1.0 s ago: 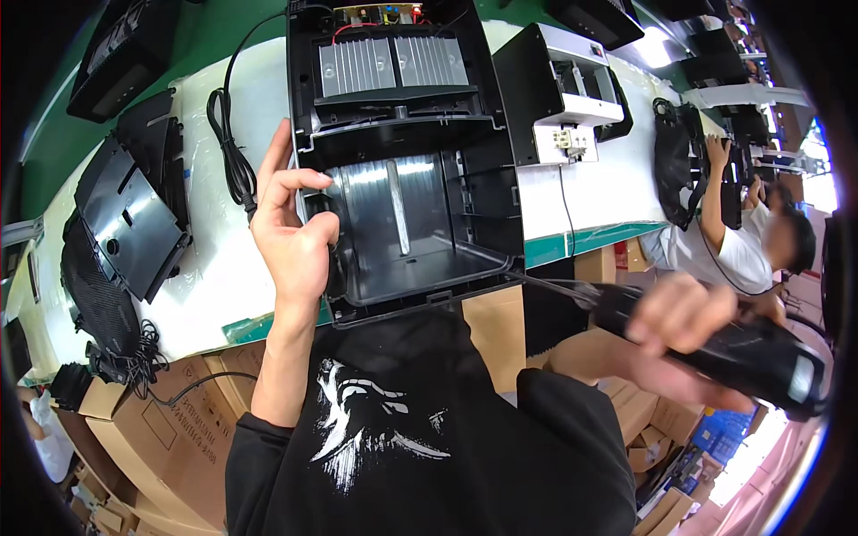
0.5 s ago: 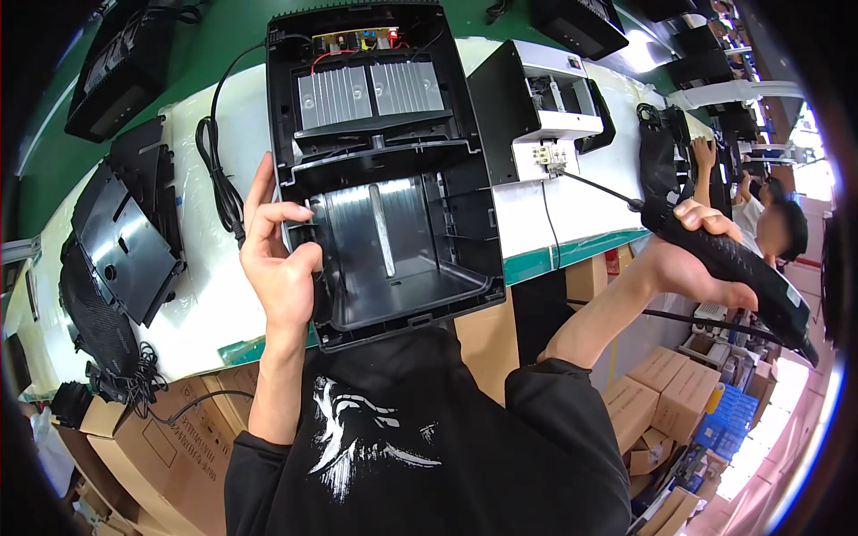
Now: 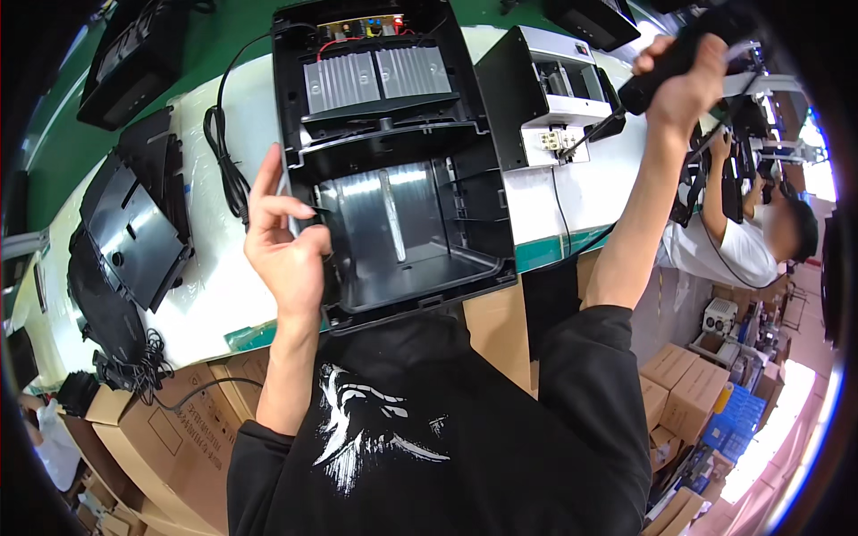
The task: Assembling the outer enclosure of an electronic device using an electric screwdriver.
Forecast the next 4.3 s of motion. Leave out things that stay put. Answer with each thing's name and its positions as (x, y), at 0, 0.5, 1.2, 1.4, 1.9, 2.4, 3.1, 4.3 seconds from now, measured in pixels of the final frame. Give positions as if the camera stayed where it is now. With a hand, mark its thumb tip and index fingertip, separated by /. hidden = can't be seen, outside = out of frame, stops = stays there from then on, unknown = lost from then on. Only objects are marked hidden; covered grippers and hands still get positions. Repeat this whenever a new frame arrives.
black electric screwdriver: (681, 59) (737, 144) (625, 484) (637, 464) (535, 447) (388, 423) (229, 455) (659, 191)
left hand: (317, 229)/(304, 216) (342, 231)/(343, 220) (345, 228)/(344, 214) (347, 229)/(345, 214) (346, 231)/(343, 213) (343, 233)/(345, 216) (355, 227)/(355, 216) (316, 247)/(306, 228)
right hand: (718, 45)/(674, 33) (797, 148)/(736, 85) outside unknown

